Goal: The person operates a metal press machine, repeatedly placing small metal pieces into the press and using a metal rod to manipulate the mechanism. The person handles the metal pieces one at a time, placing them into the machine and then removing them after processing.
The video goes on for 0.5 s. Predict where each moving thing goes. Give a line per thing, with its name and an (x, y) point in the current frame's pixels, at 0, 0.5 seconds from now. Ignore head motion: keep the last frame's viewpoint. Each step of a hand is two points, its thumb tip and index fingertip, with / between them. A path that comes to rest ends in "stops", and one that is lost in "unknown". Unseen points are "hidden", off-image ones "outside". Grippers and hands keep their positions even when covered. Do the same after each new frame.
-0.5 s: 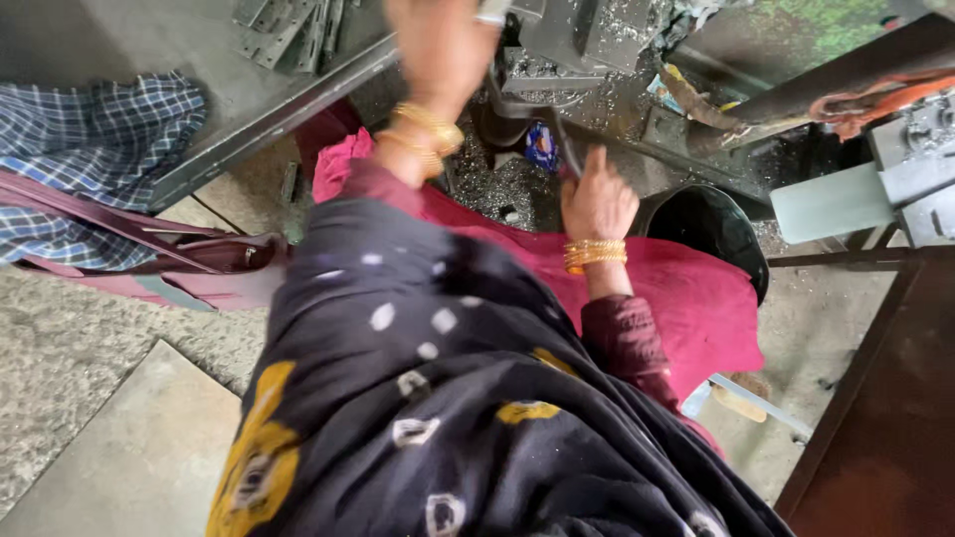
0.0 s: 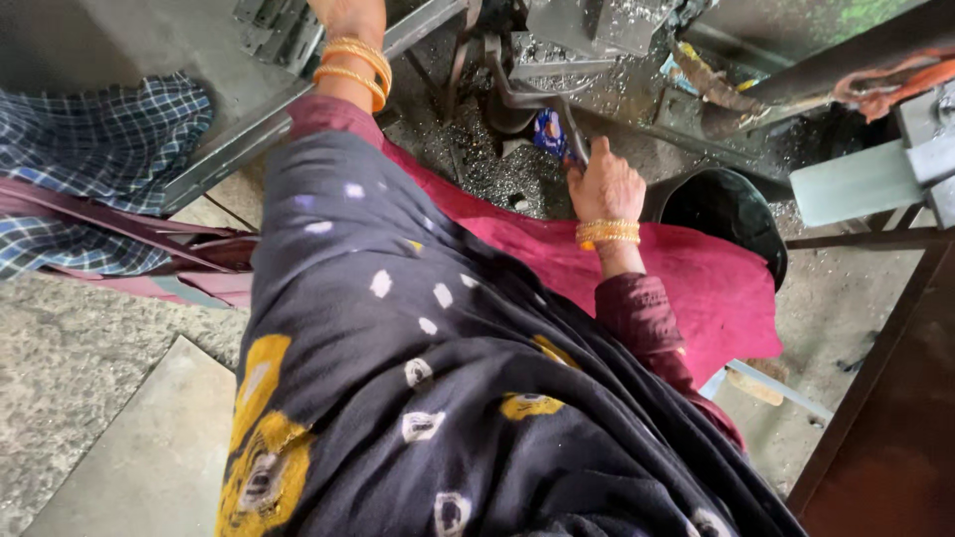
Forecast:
right hand: (570, 165)/(596, 155) (551, 114)/(567, 82)

